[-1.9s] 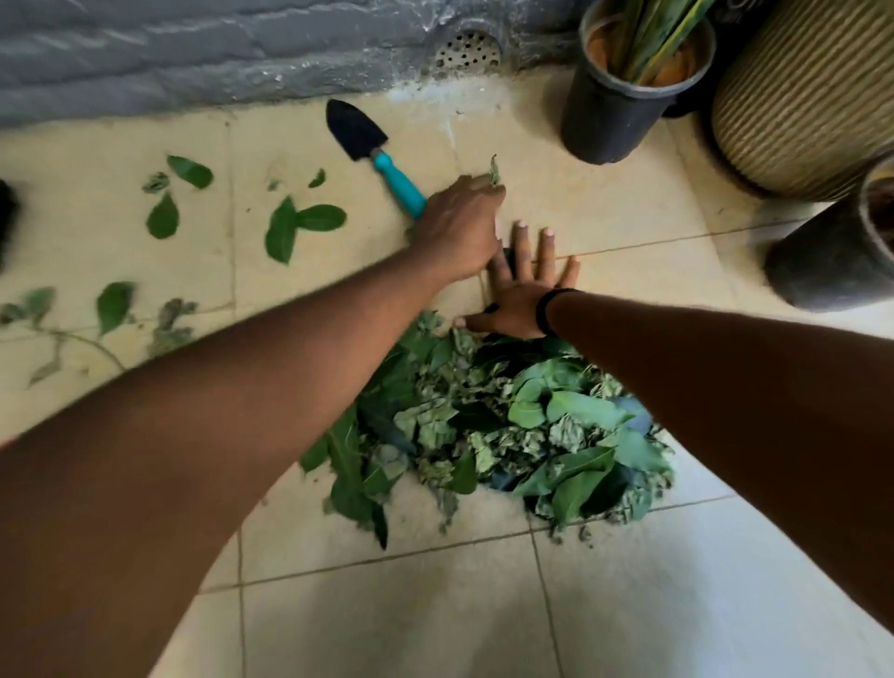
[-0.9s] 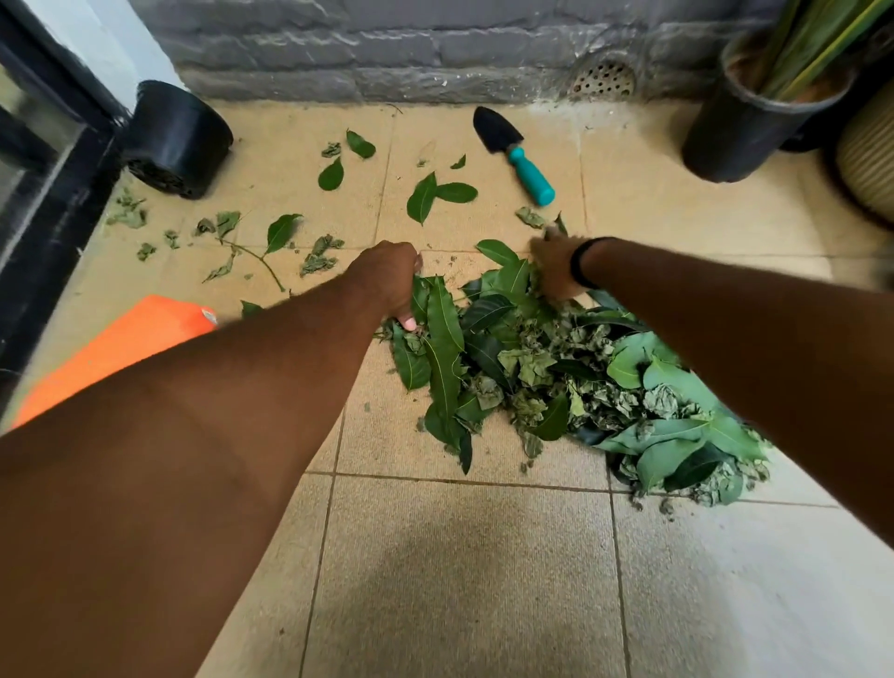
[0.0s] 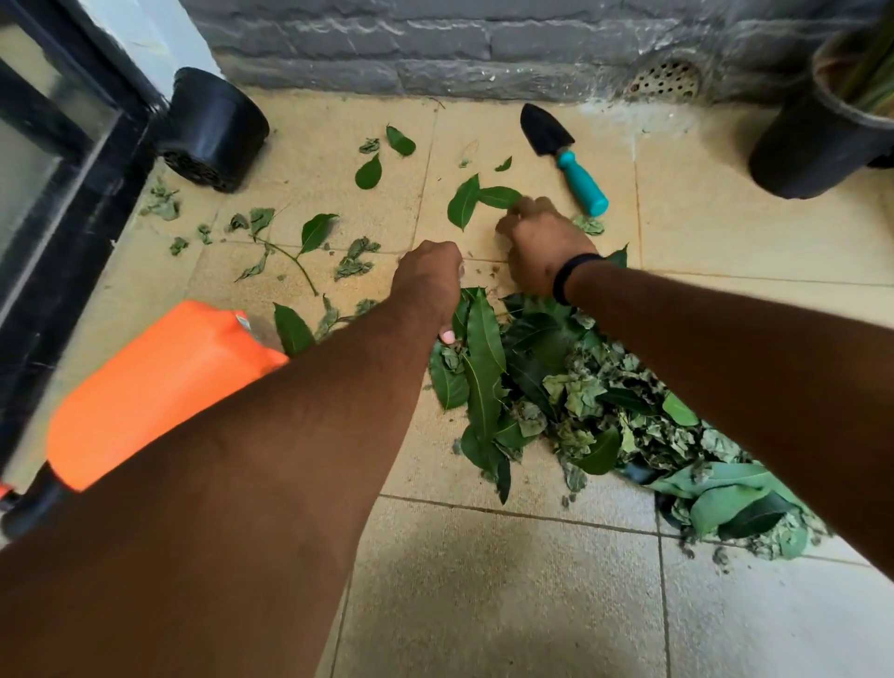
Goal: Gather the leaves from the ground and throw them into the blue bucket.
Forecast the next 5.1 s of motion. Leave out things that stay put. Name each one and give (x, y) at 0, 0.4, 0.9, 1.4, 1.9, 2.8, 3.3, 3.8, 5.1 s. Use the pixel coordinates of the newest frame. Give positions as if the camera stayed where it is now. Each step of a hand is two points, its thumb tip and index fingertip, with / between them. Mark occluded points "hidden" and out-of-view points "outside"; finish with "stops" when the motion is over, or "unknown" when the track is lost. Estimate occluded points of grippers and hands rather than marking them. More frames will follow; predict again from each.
pile of green and dried leaves: (608, 412) (608, 412) (608, 412) (608, 412) (608, 412) (608, 412) (608, 412) (608, 412) (613, 391)
pointed green leaf: (464, 203) (460, 206) (494, 277) (494, 277) hidden hidden hidden hidden hidden
oval green leaf: (499, 197) (479, 189) (427, 187) (427, 187) (427, 187) (427, 187) (427, 187) (439, 227) hidden
left hand: (444, 316)/(441, 275) (448, 316)/(444, 270) (456, 321)/(443, 266) (458, 336)/(445, 266) (444, 329)/(448, 283) (397, 206)/(399, 174) (423, 195)/(451, 169) (443, 240)/(465, 211) (526, 333)/(512, 308)
right hand: (515, 240)/(502, 217) (482, 204)/(484, 174) (574, 260)/(590, 233) (507, 244)/(502, 223) (449, 245)/(490, 201) (443, 256)/(485, 200) (444, 255)/(485, 197) (449, 252)/(482, 200) (755, 470)/(780, 423)

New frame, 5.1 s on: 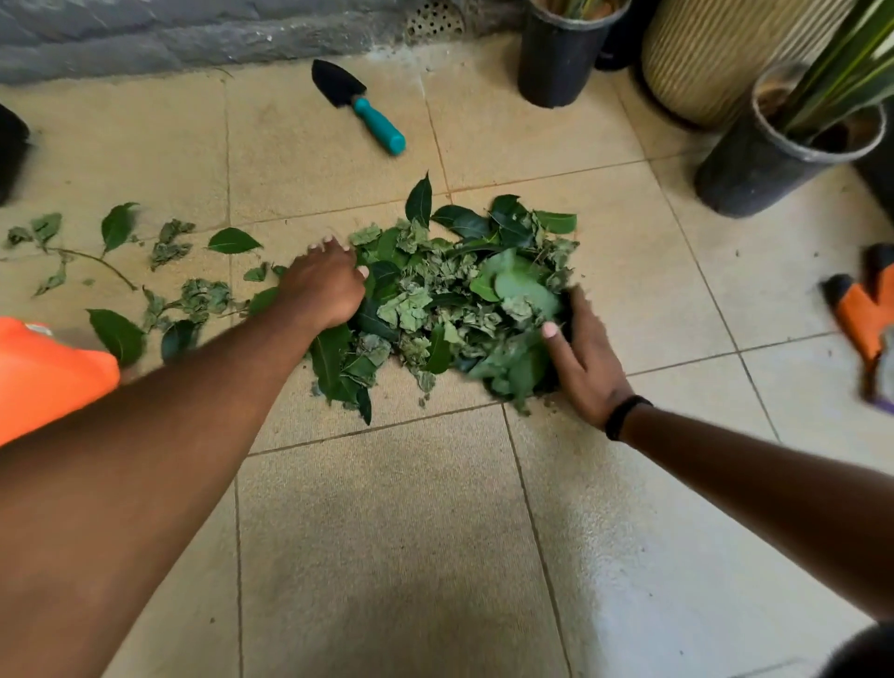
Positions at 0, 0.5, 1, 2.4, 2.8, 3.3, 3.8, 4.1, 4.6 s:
pile of green and dried leaves: (447, 301) (433, 308) (437, 310) (448, 348) stops
handful of green and dried leaves: hidden hidden hidden (458, 263) (484, 249) (475, 243) (420, 256) (423, 260) (468, 242)
left hand: (359, 270)/(346, 254) (305, 270)/(307, 253) (302, 269)/(305, 262) (399, 194)/(400, 192) (425, 167)/(466, 186) (481, 227)/(475, 216) (414, 242)/(411, 214) (413, 244)/(420, 218) (486, 201)/(480, 207)
right hand: (546, 321)/(568, 284) (508, 229)/(520, 218) (399, 204)/(412, 172) (465, 279)/(452, 260) (478, 254)/(478, 239) (463, 250)/(482, 253) (491, 336)/(482, 308) (499, 262)/(496, 257) (468, 247)/(483, 243)

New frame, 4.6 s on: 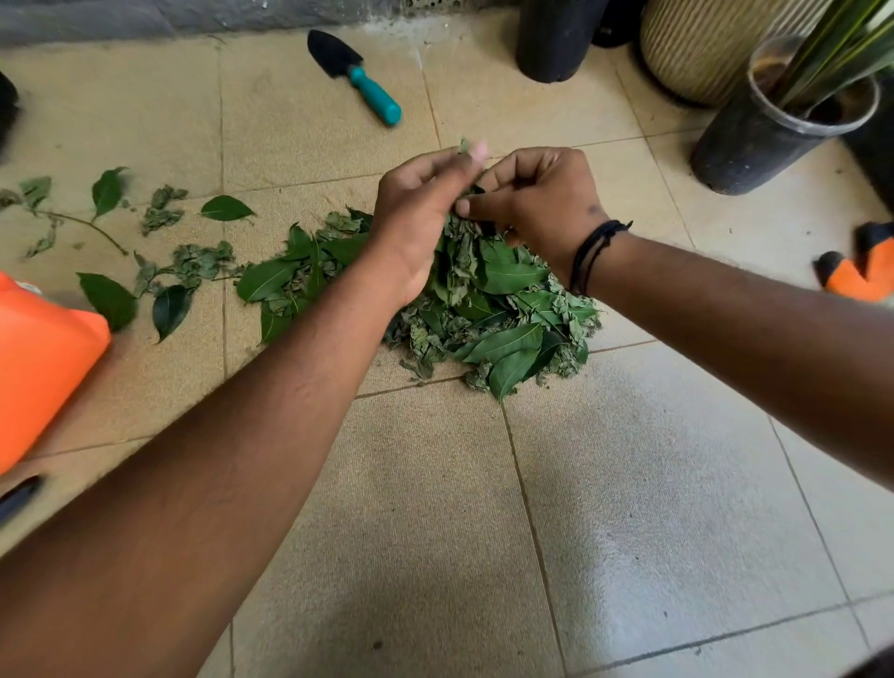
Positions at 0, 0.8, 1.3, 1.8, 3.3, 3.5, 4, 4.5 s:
handful of green and dried leaves: (461, 203) (425, 209) (432, 223) (464, 261) hidden hidden hidden hidden
left hand: (479, 160)/(474, 170) (403, 172)/(421, 170) (397, 202)/(419, 201) (430, 249)/(418, 231) unknown
right hand: (461, 206)/(476, 203) (460, 249)/(454, 237) (463, 242)/(449, 235) (516, 217)/(477, 226) unknown

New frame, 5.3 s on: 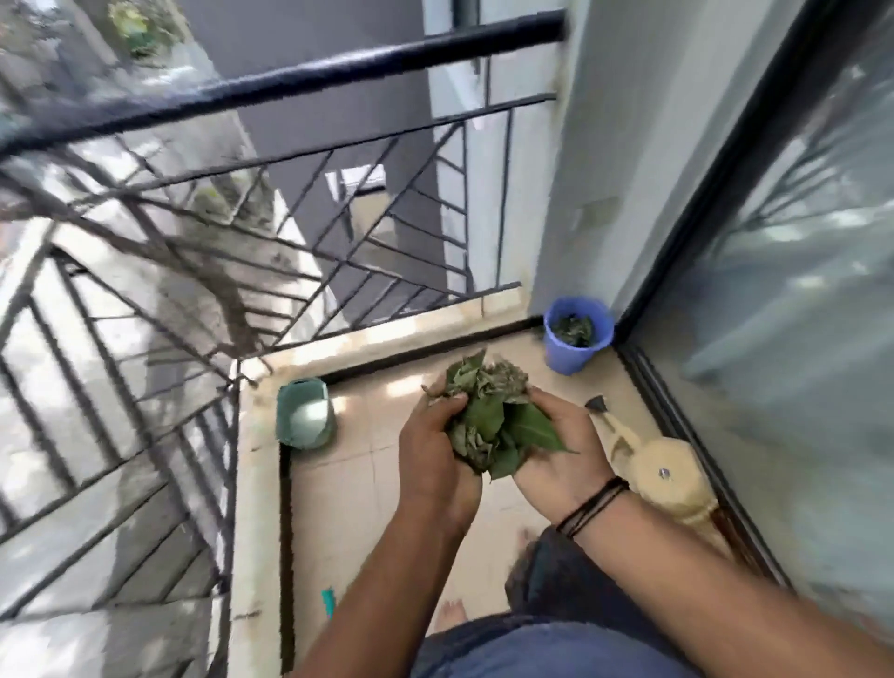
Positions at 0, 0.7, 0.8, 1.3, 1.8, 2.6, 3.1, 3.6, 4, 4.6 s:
handful of green and dried leaves: (493, 415) (598, 301) (592, 310) (584, 323) (592, 288) hidden hidden hidden hidden hidden
left hand: (477, 391)/(480, 362) (588, 288)/(596, 283) (583, 296)/(590, 294) (572, 308)/(577, 311) (577, 287)/(580, 287) (869, 345)/(882, 366) outside outside unknown
right hand: (526, 380)/(497, 371) (611, 298)/(596, 294) (606, 303)/(594, 304) (598, 330)/(594, 332) (650, 300)/(626, 312) outside outside outside unknown

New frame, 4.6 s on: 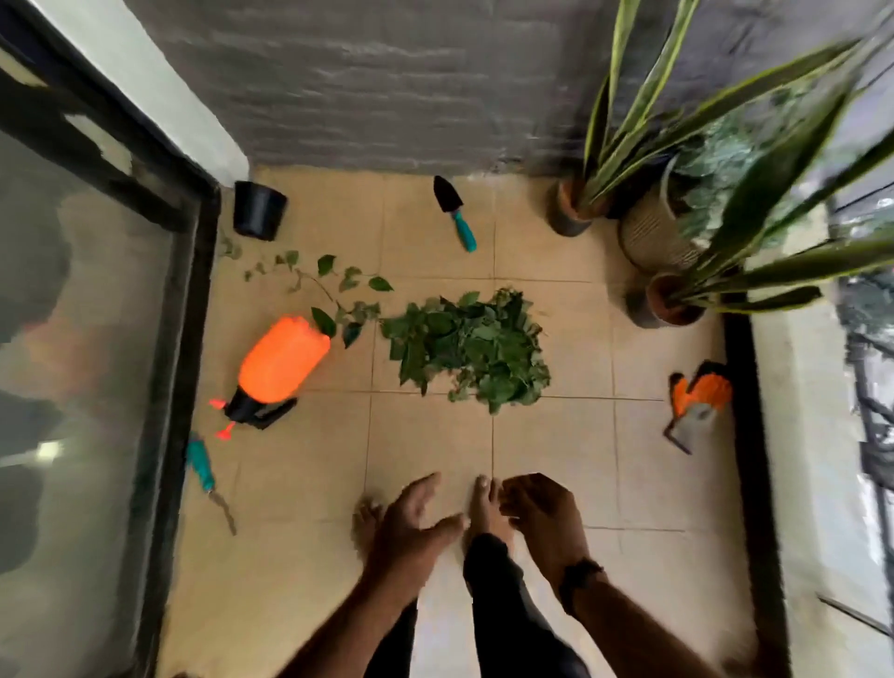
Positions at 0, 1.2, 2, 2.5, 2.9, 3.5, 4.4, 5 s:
pile of green and dried leaves: (472, 345) (458, 345) (449, 348) (449, 360) stops
handful of mostly green leaves: hidden hidden hidden (459, 308) (450, 285) (426, 302) (404, 278) (414, 288)
left hand: (462, 509)/(440, 465) (437, 411)/(382, 353) (435, 410)/(380, 353) (434, 411)/(381, 354) (415, 373)/(398, 352) (384, 275)/(400, 278) (386, 253)/(420, 267) (423, 277)/(427, 279)
right hand: (495, 481)/(494, 489) (513, 327)/(538, 311) (463, 305)/(471, 285) (467, 304)/(456, 302) (444, 272)/(438, 264) (429, 298)/(422, 289) (410, 281)/(418, 270) (423, 281)/(420, 276)

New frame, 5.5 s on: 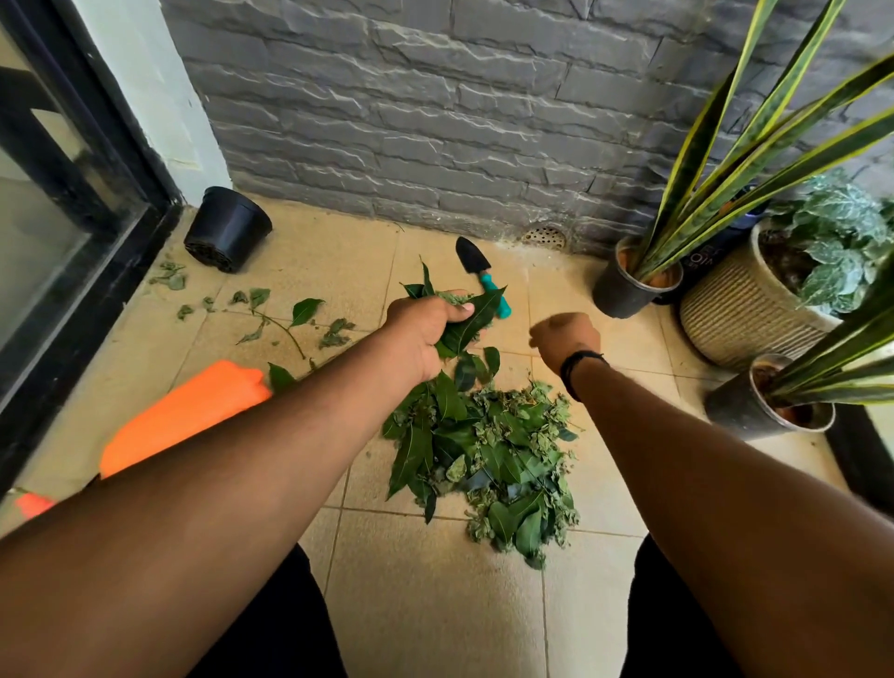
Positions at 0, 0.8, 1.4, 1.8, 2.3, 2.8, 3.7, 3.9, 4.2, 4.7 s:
handful of mostly green leaves: (458, 319) (451, 350) (473, 305) (476, 323) (462, 344) (467, 345) (457, 303) (455, 347) (463, 543) hidden
left hand: (473, 318)/(468, 316) (467, 352)/(450, 345) (469, 302)/(475, 297) (492, 285)/(483, 303) (477, 319)/(460, 327) (475, 315)/(464, 322) (465, 285)/(457, 299) (459, 340)/(450, 335) (474, 527)/(460, 513) unknown
right hand: (537, 328)/(533, 335) (528, 380)/(519, 376) (482, 285)/(494, 273) (484, 298)/(484, 295) (493, 407)/(518, 387) (510, 339)/(513, 331) (476, 294)/(462, 292) (468, 334)/(441, 334) (489, 532)/(463, 516) unknown

